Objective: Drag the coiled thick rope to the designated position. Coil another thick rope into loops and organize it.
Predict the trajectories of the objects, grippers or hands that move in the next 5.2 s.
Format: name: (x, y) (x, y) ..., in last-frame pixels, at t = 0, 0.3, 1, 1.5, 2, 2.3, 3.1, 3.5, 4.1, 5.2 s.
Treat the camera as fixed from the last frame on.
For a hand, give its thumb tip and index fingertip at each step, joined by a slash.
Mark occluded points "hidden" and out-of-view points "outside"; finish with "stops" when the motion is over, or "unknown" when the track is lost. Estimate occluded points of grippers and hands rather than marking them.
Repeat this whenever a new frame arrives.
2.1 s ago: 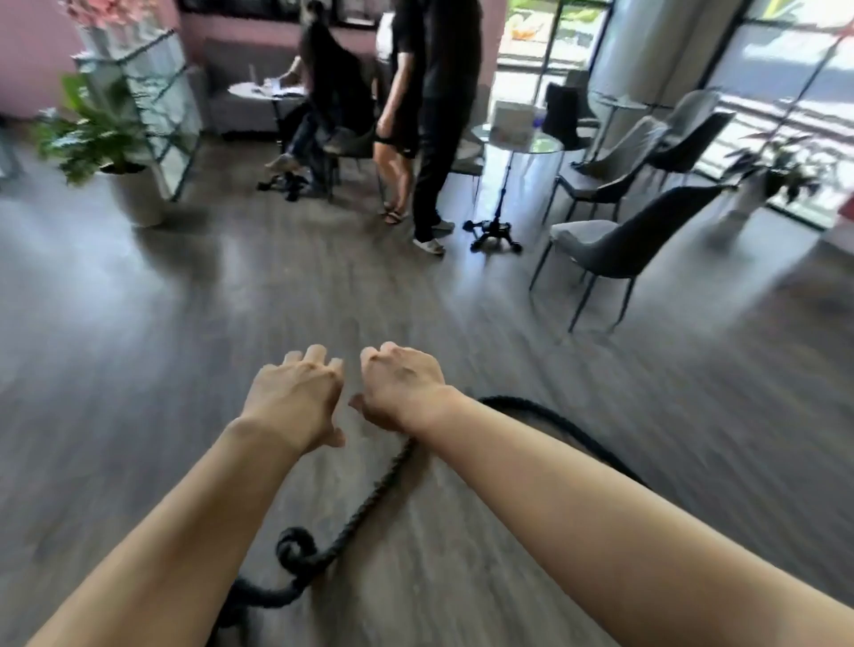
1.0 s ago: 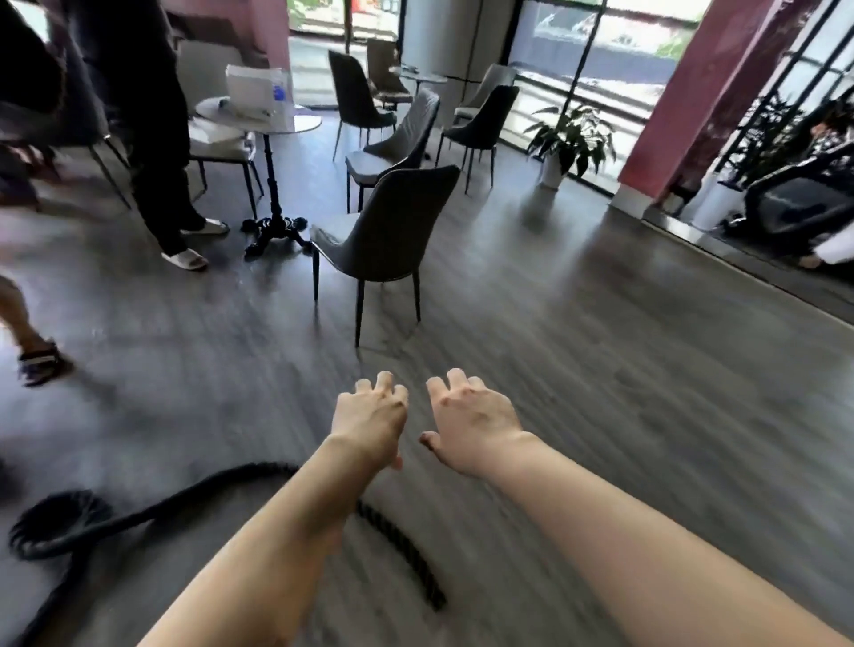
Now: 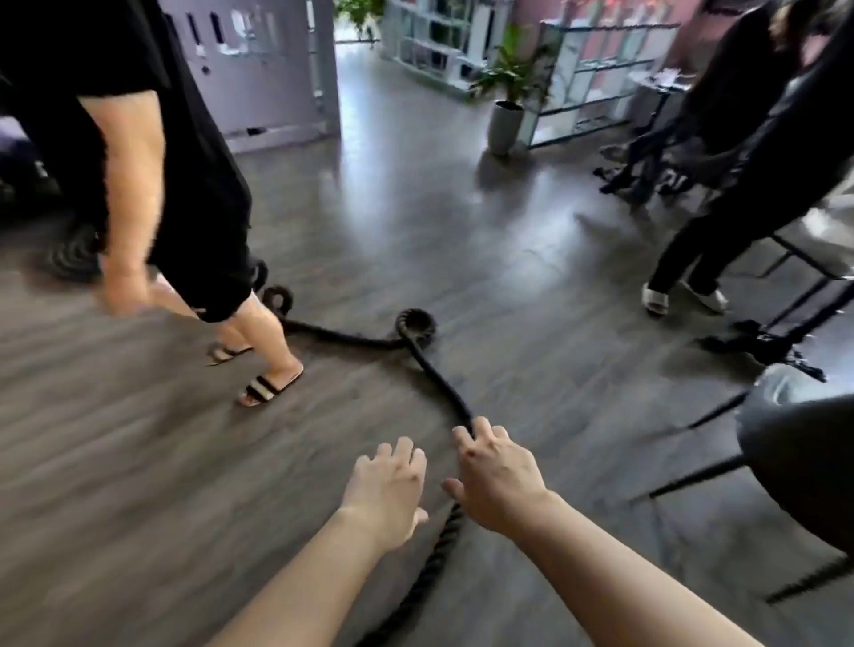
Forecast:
thick black battle rope: (398, 343) (398, 343) (431, 399) (451, 418) (371, 434) (344, 461) (360, 475) (356, 487) (359, 546) (344, 550)
left hand: (429, 506)/(415, 452) (424, 509)/(403, 456) (410, 614)/(391, 595) (432, 641)/(420, 632) (385, 562)/(351, 548) (359, 626)/(327, 611) (405, 627)/(403, 558) (416, 601)/(402, 542) outside/(434, 622) (425, 594)/(402, 581)
right hand: (437, 474)/(454, 436) (429, 486)/(441, 456) (428, 568)/(442, 554) (429, 572)/(443, 559) (421, 617)/(408, 606) (433, 593)/(427, 589) (458, 574)/(445, 561) (470, 565)/(453, 556) (421, 566)/(439, 554) (416, 569)/(438, 550)

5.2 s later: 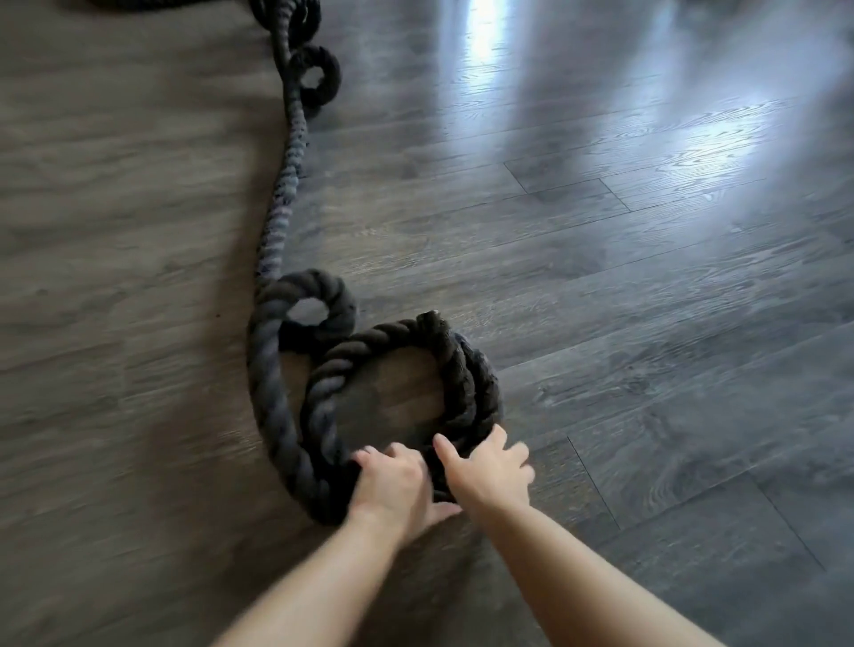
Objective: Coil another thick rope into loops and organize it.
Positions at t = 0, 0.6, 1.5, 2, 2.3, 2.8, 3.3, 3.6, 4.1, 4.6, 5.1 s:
thick black battle rope: (327, 387) (385, 387) (411, 327) (405, 295) (421, 300) (363, 246) (377, 246) (389, 238) (391, 178) (399, 181) (384, 177)
left hand: (446, 495)/(404, 455) (290, 508)/(392, 421) (476, 429)/(448, 371) (336, 353)/(358, 283) (353, 324)/(412, 257) (403, 314)/(417, 245) (339, 309)/(357, 235) (364, 265)/(349, 267) (443, 221)/(391, 209) (317, 184)/(363, 148) (333, 197)/(350, 169)
right hand: (438, 437)/(497, 422) (492, 484)/(547, 468) (487, 372)/(565, 360) (482, 327)/(536, 293) (469, 306)/(509, 262) (457, 271)/(458, 221) (441, 225)/(416, 184) (435, 197)/(411, 164) (406, 172)/(423, 164) (433, 206)/(414, 181) (430, 185)/(411, 167)

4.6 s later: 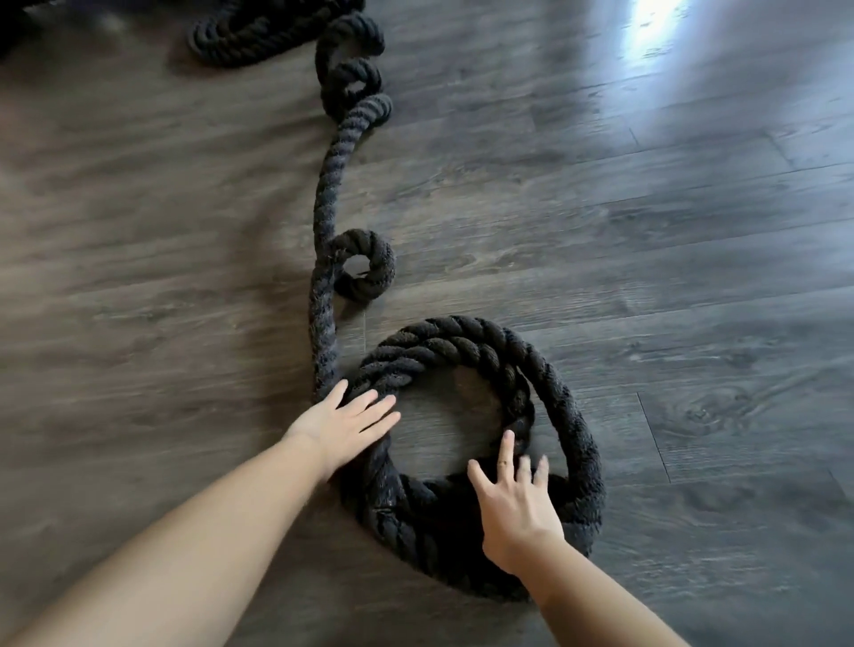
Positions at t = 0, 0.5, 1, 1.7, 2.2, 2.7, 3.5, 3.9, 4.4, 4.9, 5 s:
thick black battle rope: (447, 467) (434, 430) (426, 396) (436, 379) (427, 277) (444, 256) (434, 246) (434, 233) (418, 189) (421, 158) (422, 157)
left hand: (324, 479)/(402, 405) (350, 478)/(394, 390) (375, 470)/(391, 381) (313, 394)/(395, 352) (427, 388)/(418, 308) (454, 358)/(444, 291) (318, 242)/(398, 210) (331, 247)/(404, 203) (375, 243)/(402, 185) (390, 217)/(417, 171) (357, 205)/(410, 164)
right hand: (495, 519)/(475, 451) (499, 462)/(478, 410) (404, 446)/(453, 396) (394, 464)/(413, 401) (447, 326)/(520, 328) (464, 286)/(535, 298) (478, 241)/(540, 227) (478, 209)/(523, 185) (464, 166)/(490, 132) (385, 182)/(421, 177) (379, 195)/(420, 174)

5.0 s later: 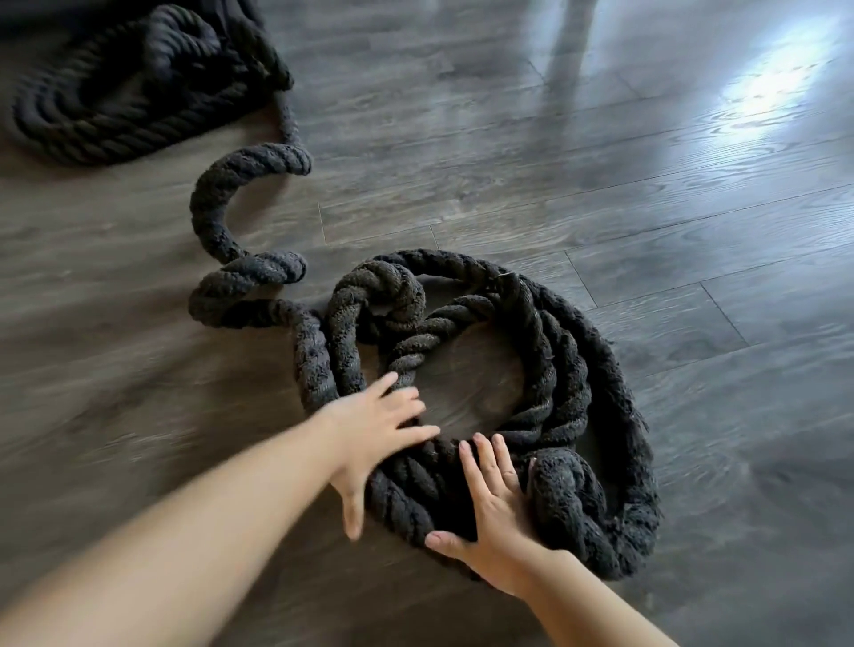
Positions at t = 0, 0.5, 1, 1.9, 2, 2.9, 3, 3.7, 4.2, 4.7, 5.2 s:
thick black battle rope: (474, 414) (464, 383) (454, 350) (406, 302) (405, 304) (415, 248) (417, 241) (415, 226) (409, 238) (413, 196) (408, 188)
left hand: (373, 533)/(442, 408) (405, 501)/(422, 385) (445, 468)/(428, 363) (468, 398)/(424, 319) (466, 399)/(426, 320) (421, 319)/(409, 257) (417, 293)/(409, 242) (281, 237)/(371, 195) (258, 180)/(341, 151) (323, 185)/(346, 175) (292, 204)/(361, 156)
right hand: (419, 524)/(466, 431) (476, 487)/(476, 392) (467, 377)/(546, 369) (454, 317)/(519, 351) (439, 315)/(492, 366) (451, 252)/(526, 250) (451, 251)/(522, 246) (452, 225)/(511, 208) (451, 211)/(501, 189) (455, 191)/(498, 160) (449, 180)/(489, 145)

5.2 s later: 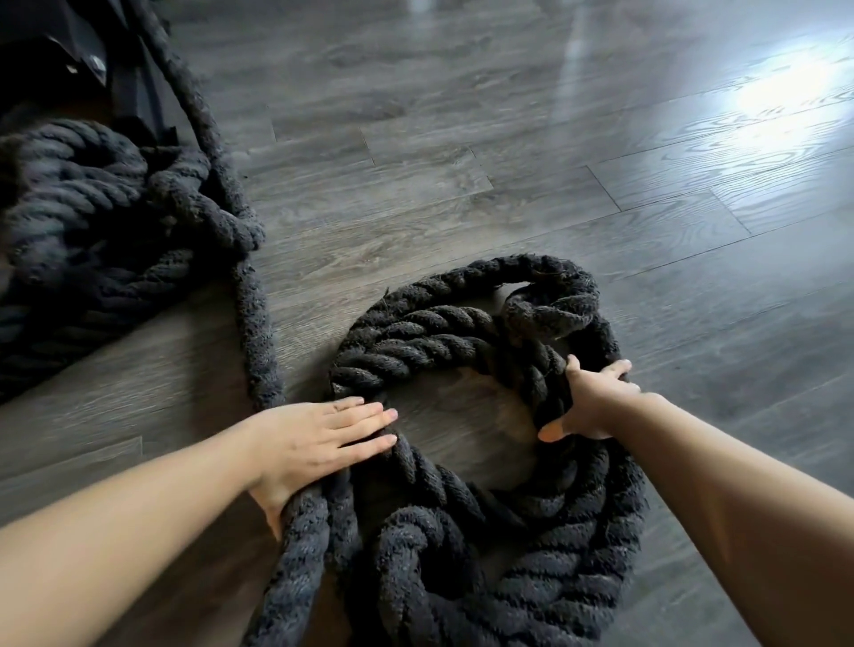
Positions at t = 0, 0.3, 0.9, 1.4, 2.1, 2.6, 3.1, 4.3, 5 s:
thick black battle rope: (474, 467) (476, 441) (443, 308) (441, 272) (414, 236) (377, 184) (375, 162) (346, 136) (327, 95)
left hand: (288, 528)/(396, 424) (310, 519)/(400, 406) (421, 399)/(391, 363) (462, 383)/(393, 326) (298, 352)/(318, 270) (339, 266)/(328, 255) (350, 198)/(324, 170) (331, 188)/(295, 187) (323, 144)/(305, 152)
right hand: (532, 436)/(575, 350) (530, 414)/(555, 338) (422, 362)/(436, 347) (479, 339)/(454, 295) (468, 292)/(427, 286) (462, 219)/(491, 167) (390, 209)/(487, 196) (365, 187)/(420, 143) (368, 138)/(404, 95)

